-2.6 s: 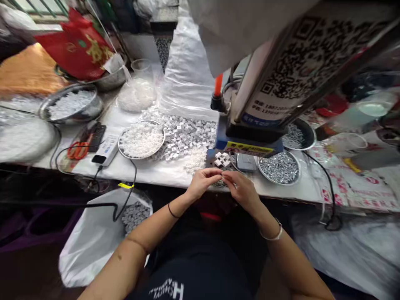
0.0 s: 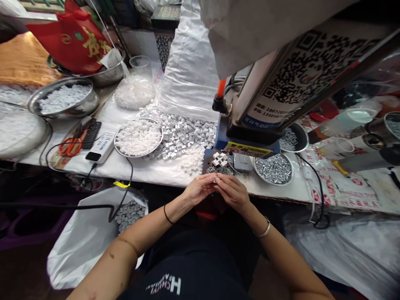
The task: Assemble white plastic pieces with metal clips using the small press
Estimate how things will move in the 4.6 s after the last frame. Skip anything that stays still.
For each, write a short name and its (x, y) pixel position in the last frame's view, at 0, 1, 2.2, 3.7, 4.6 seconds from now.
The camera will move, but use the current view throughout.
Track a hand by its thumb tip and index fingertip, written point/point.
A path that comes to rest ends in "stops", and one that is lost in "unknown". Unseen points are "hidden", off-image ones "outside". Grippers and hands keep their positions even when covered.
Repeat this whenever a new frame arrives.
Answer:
white plastic piece: (215, 180) (218, 158) (223, 158) hidden hidden
left hand: (215, 178)/(217, 176) (220, 162)/(222, 153) (222, 162)/(224, 158) (131, 207)/(132, 201) (215, 161)/(217, 160)
right hand: (218, 188)/(212, 183) (223, 160)/(218, 159) (240, 172)/(239, 163) (238, 179)/(237, 170) (254, 175)/(252, 166)

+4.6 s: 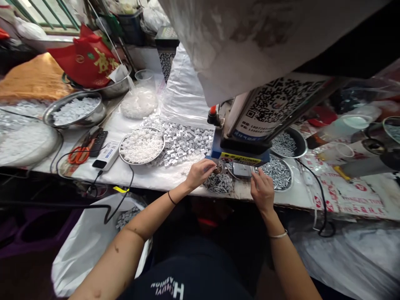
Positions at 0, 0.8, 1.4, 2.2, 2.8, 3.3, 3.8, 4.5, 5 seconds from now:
small metal clip: hidden hidden hidden (218, 180) (219, 183) (214, 180) (219, 184) (220, 188) (222, 183)
left hand: (213, 168)/(216, 167) (220, 169)/(222, 165) (215, 177)/(215, 179) (218, 186)/(220, 186) (220, 186)/(219, 185) (222, 187)/(220, 185) (220, 187)/(219, 182) (221, 190)/(220, 185) (195, 161)/(198, 161)
right hand: (253, 181)/(251, 172) (266, 174)/(266, 178) (256, 175)/(258, 178) (216, 190)/(214, 176) (221, 189)/(217, 180) (226, 188)/(214, 180) (223, 187)/(217, 180) (222, 191)/(218, 188) (223, 185)/(223, 182)

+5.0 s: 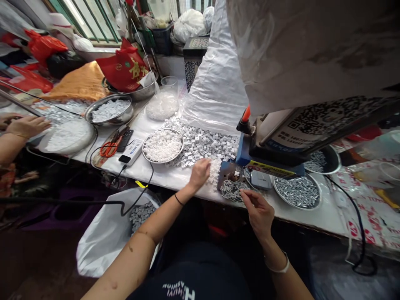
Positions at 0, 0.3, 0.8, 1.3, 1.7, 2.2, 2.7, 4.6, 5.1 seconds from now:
white plastic piece: hidden hidden (229, 188) (234, 197) (238, 188) (237, 171) (238, 172) hidden hidden
left hand: (213, 166)/(215, 166) (198, 156)/(199, 155) (231, 191)/(232, 185) (237, 197)/(239, 189) (236, 191)/(235, 180) (239, 180)/(239, 168) (240, 177)/(240, 173) (241, 176)/(239, 167) (242, 177)/(244, 178)
right hand: (242, 195)/(242, 191) (240, 201)/(240, 197) (245, 198)/(245, 195) (239, 202)/(235, 198) (241, 191)/(238, 188) (240, 173)/(237, 172) (260, 188)/(251, 176) (267, 199)/(263, 196) (263, 203)/(260, 202)

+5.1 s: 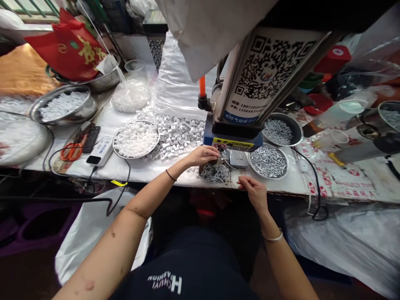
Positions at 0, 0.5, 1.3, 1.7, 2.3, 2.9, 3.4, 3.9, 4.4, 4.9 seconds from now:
white plastic piece: hidden hidden hidden hidden (187, 145) (205, 161) (213, 170) (215, 169) (216, 153) (216, 155)
left hand: (218, 157)/(221, 158) (217, 171)/(219, 169) (216, 167)/(216, 167) (214, 167)/(214, 168) (191, 146)/(192, 143) (203, 162)/(206, 159) (213, 174)/(213, 159) (211, 166)/(212, 161) (212, 152)/(215, 151) (217, 158)/(219, 153)
right hand: (240, 178)/(238, 178) (242, 179)/(240, 179) (224, 176)/(224, 174) (217, 175)/(217, 173) (222, 172)/(221, 168) (222, 172)/(224, 170) (217, 174)/(212, 172) (217, 172)/(215, 169) (218, 154)/(216, 153) (223, 158)/(216, 153)

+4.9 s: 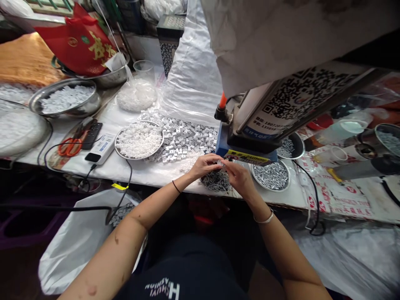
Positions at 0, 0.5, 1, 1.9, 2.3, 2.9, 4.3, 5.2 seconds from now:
left hand: (222, 167)/(223, 162) (222, 168)/(222, 162) (221, 158)/(218, 158) (222, 164)/(221, 162) (219, 164)/(217, 157) (210, 172)/(211, 174) (214, 179)/(214, 180) (216, 174)/(219, 180)
right hand: (228, 167)/(221, 161) (235, 173)/(230, 167) (222, 158)/(219, 159) (233, 166)/(229, 161) (264, 175)/(264, 178) (266, 177)/(264, 174) (232, 188)/(231, 185) (220, 180)/(217, 177)

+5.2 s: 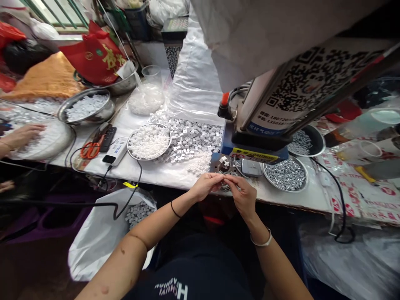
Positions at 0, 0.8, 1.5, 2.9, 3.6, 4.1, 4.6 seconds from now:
white plastic piece: hidden (219, 173) (222, 177) (228, 162) (229, 157) (228, 166) (230, 168)
left hand: (224, 174)/(227, 180) (216, 172)/(217, 170) (222, 179)/(224, 176) (229, 166)/(229, 162) (228, 155)/(226, 153) (229, 165)/(230, 164) (221, 186)/(221, 185)
right hand: (228, 181)/(224, 177) (232, 180)/(232, 176) (224, 187)/(219, 181) (252, 177)/(244, 166) (230, 160)/(229, 158) (227, 171)/(227, 165) (279, 179)/(279, 179)

